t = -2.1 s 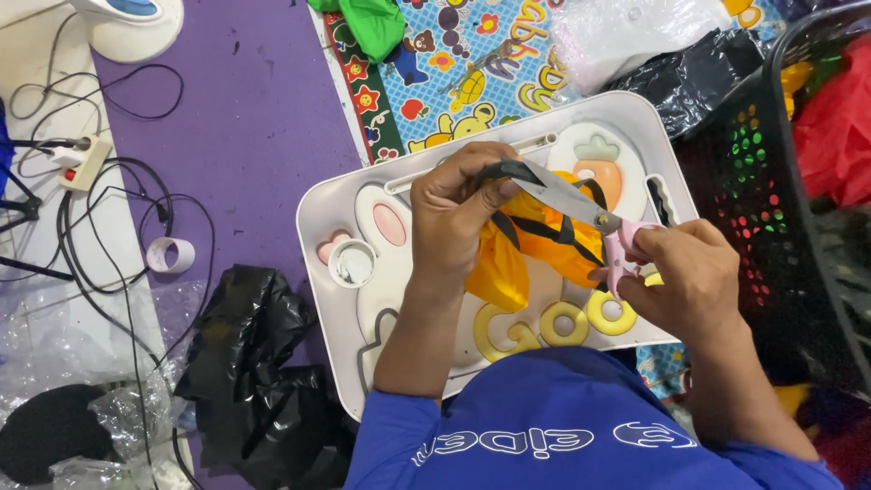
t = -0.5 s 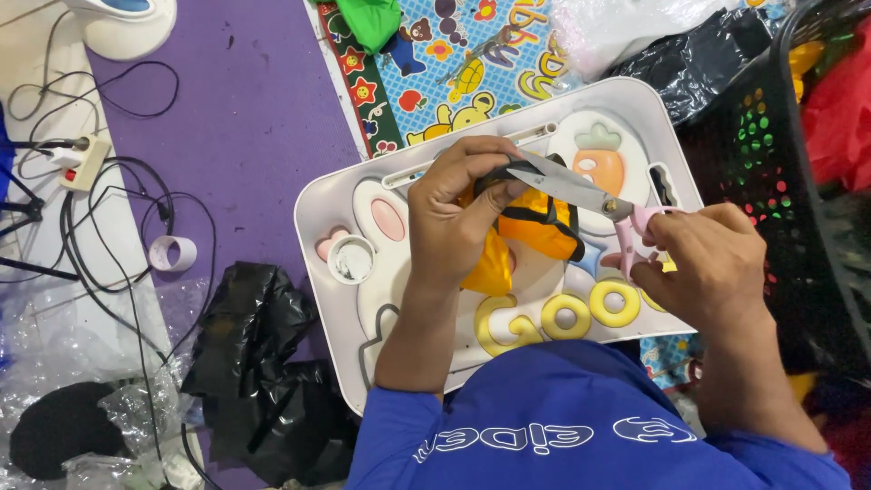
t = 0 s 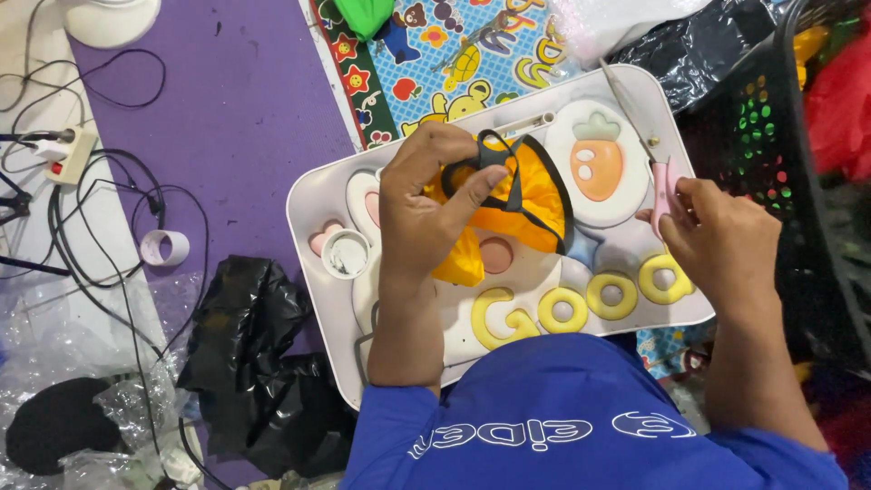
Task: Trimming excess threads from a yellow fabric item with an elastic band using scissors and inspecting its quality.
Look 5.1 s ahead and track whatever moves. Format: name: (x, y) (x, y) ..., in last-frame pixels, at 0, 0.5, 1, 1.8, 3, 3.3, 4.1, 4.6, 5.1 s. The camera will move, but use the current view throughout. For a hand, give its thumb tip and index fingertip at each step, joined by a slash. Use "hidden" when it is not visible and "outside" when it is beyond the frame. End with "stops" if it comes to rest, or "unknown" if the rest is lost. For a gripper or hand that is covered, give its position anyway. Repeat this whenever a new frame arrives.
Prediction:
yellow fabric cover with black elastic: (506, 207) (502, 187) (500, 176) (498, 126) (518, 162) (509, 162) (502, 158) (475, 136) (487, 162)
pink-handled scissors: (656, 157) (639, 176) (626, 198) hidden hidden hidden hidden hidden hidden
left hand: (501, 169)/(481, 164) (479, 165)/(502, 144) (484, 149)/(498, 151) (468, 116)/(461, 153) (481, 144)/(477, 149) (464, 142)/(465, 150) (469, 135)/(469, 117) (383, 141)/(382, 169) (384, 136)/(399, 145)
right hand: (663, 212)/(685, 197) (644, 199)/(676, 218) (601, 154)/(616, 144) (523, 92)/(532, 82) (524, 107)/(522, 114) (523, 104)/(515, 114) (499, 115)/(514, 104) (547, 78)/(562, 101) (560, 74)/(582, 42)

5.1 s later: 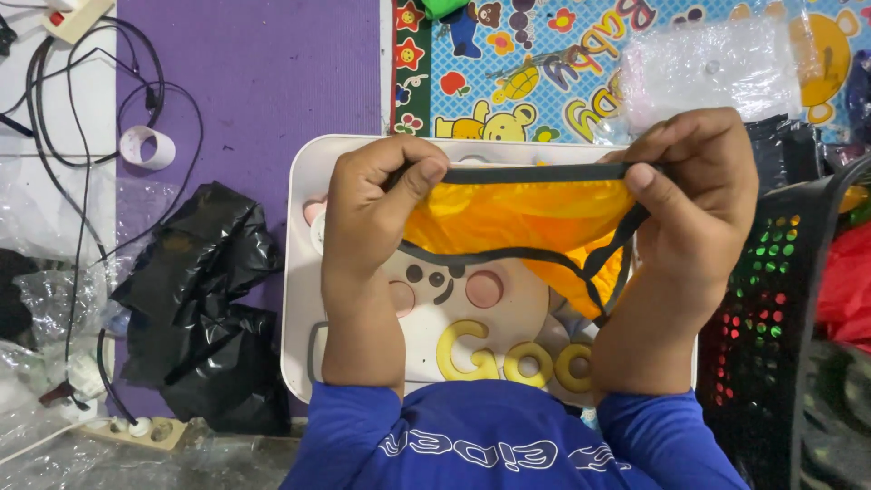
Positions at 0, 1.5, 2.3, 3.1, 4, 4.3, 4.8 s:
yellow fabric cover with black elastic: (528, 225) (543, 214) (534, 219) (520, 233) (530, 199) stops
left hand: (435, 160)/(445, 172) (465, 154)/(469, 150) (414, 163)/(425, 186) (460, 169)/(470, 194) (441, 164)/(430, 188) (476, 175)/(468, 163) (463, 145)/(450, 155)
right hand: (635, 166)/(669, 144) (616, 160)/(619, 160) (675, 166)/(667, 173) (588, 195)/(592, 163) (642, 181)/(653, 197) (639, 158)/(656, 175) (618, 166)/(621, 176)

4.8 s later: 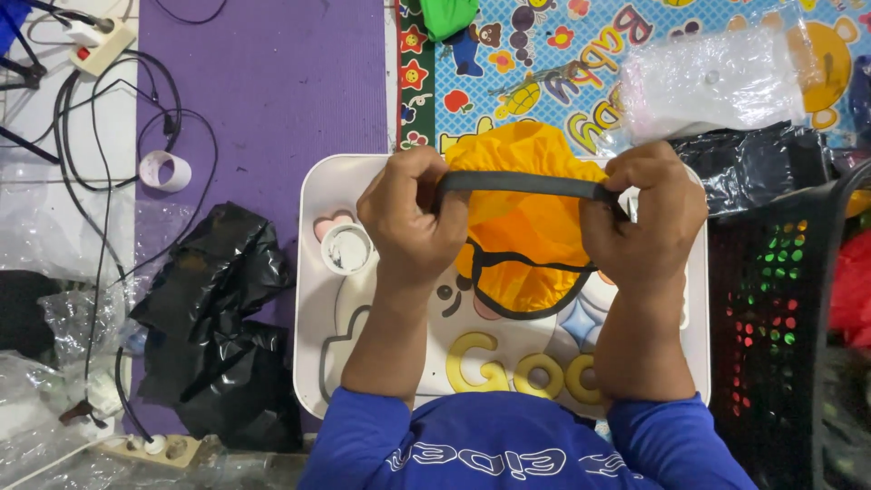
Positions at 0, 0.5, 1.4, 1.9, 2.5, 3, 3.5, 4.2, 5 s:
left hand: (460, 165)/(448, 175) (502, 183)/(487, 169) (481, 194)/(493, 177) (475, 184)/(481, 188) (479, 188)/(482, 194) (503, 217)/(519, 201) (469, 190)/(458, 185) (445, 180)/(445, 185) (452, 183)/(454, 195)
right hand: (612, 180)/(615, 190) (577, 172)/(622, 171) (589, 178)/(604, 167) (609, 187)/(599, 194) (599, 182)/(599, 196) (577, 181)/(591, 183) (619, 198)/(628, 205) (588, 187)/(622, 184) (601, 190)/(615, 205)

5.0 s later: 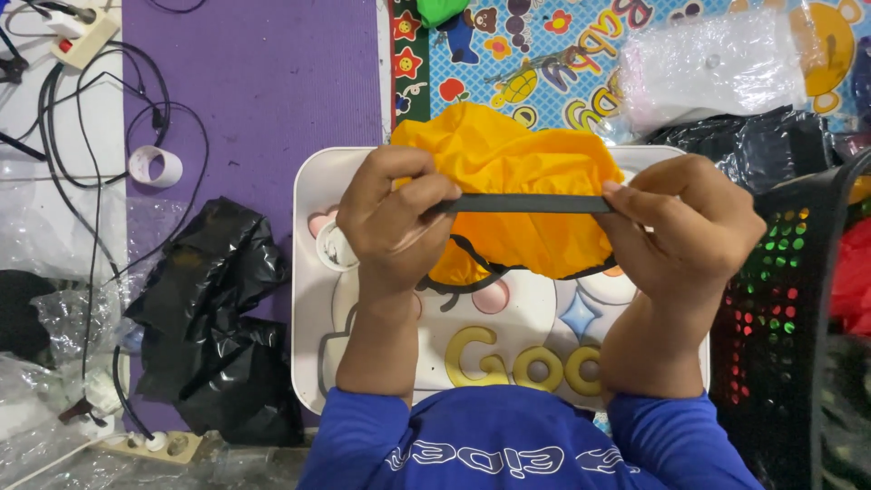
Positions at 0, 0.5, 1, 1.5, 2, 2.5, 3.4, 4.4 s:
yellow fabric cover with black elastic: (514, 197) (526, 215) (521, 212) (510, 200) (553, 183) (538, 170) (531, 177) (517, 187)
left hand: (449, 173)/(451, 187) (445, 171)/(452, 194) (457, 171)/(461, 179) (492, 174)/(496, 171) (533, 230)/(520, 189) (468, 182)/(452, 197) (480, 181)/(478, 171) (460, 192)/(481, 159)
right hand: (604, 178)/(617, 194) (650, 161)/(657, 195) (613, 162)/(626, 169) (535, 189)/(577, 159) (648, 159)/(666, 169) (715, 145)/(700, 165) (639, 147)/(637, 134) (617, 148)/(603, 148)

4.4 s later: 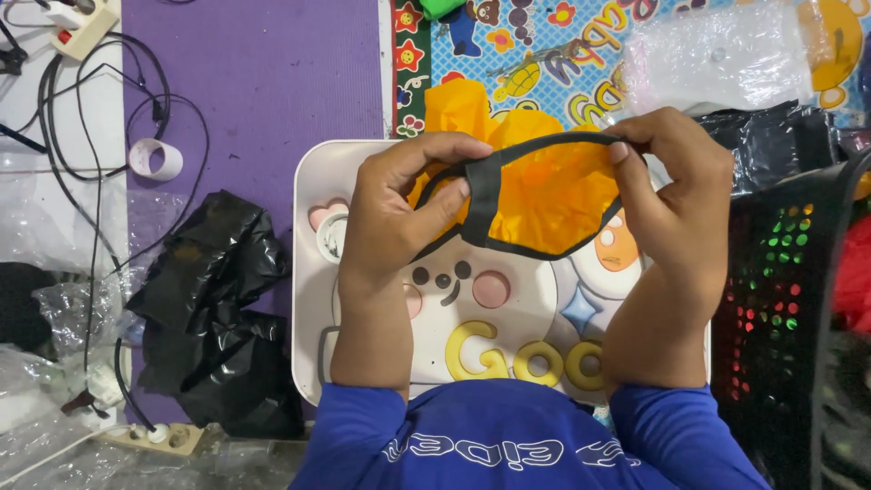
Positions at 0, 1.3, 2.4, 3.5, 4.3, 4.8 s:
yellow fabric cover with black elastic: (520, 180) (528, 162) (542, 170) (530, 192) (521, 203) (515, 217)
left hand: (462, 184)/(483, 151) (530, 205)/(549, 171) (532, 173)/(544, 154) (521, 188)/(532, 170) (528, 188)/(534, 169) (495, 175)/(494, 168)
right hand: (621, 140)/(607, 140) (607, 163)/(574, 174) (572, 165)/(570, 162) (561, 183)/(564, 185) (583, 168)/(576, 177) (731, 238)/(743, 234)

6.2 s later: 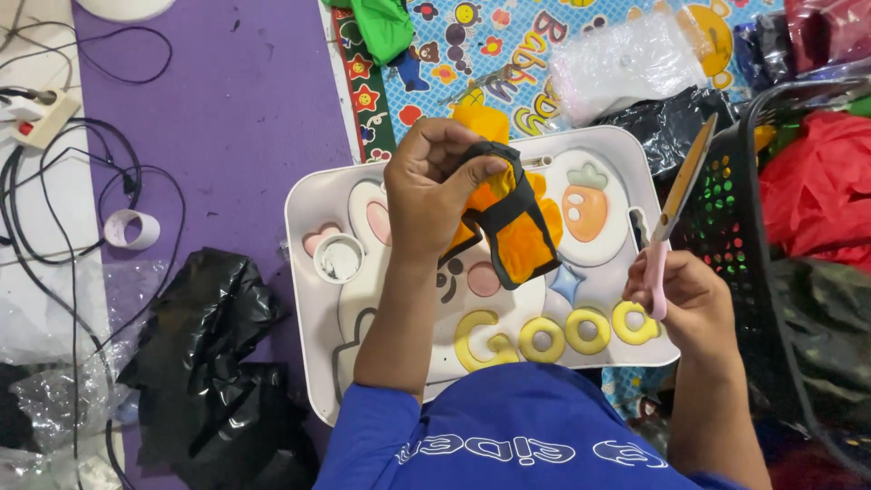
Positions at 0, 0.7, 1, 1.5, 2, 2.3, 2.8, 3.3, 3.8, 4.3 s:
yellow fabric cover with black elastic: (506, 207) (515, 217) (517, 221) (521, 224) (524, 226) (526, 229) (526, 224) (518, 196) (515, 202) (490, 178)
pink-handled scissors: (666, 229) (595, 236) (595, 235) (602, 237) (614, 248) (608, 247) (652, 230) (640, 246) (648, 198) (648, 198)
left hand: (504, 160)/(473, 141) (520, 182)/(495, 162) (525, 189)/(501, 170) (528, 195)/(495, 176) (528, 200)/(487, 179) (526, 204)/(490, 183) (529, 202)/(505, 170) (510, 187)/(510, 174) (502, 171)/(517, 183) (506, 157)/(508, 151)
right hand: (634, 305)/(643, 280) (592, 311)/(617, 269) (603, 300)/(622, 263) (608, 289)/(626, 275) (604, 316)/(637, 270) (630, 300)/(633, 273) (635, 282)/(666, 271) (646, 279)/(657, 288) (608, 230)/(618, 208) (524, 152)/(529, 168)

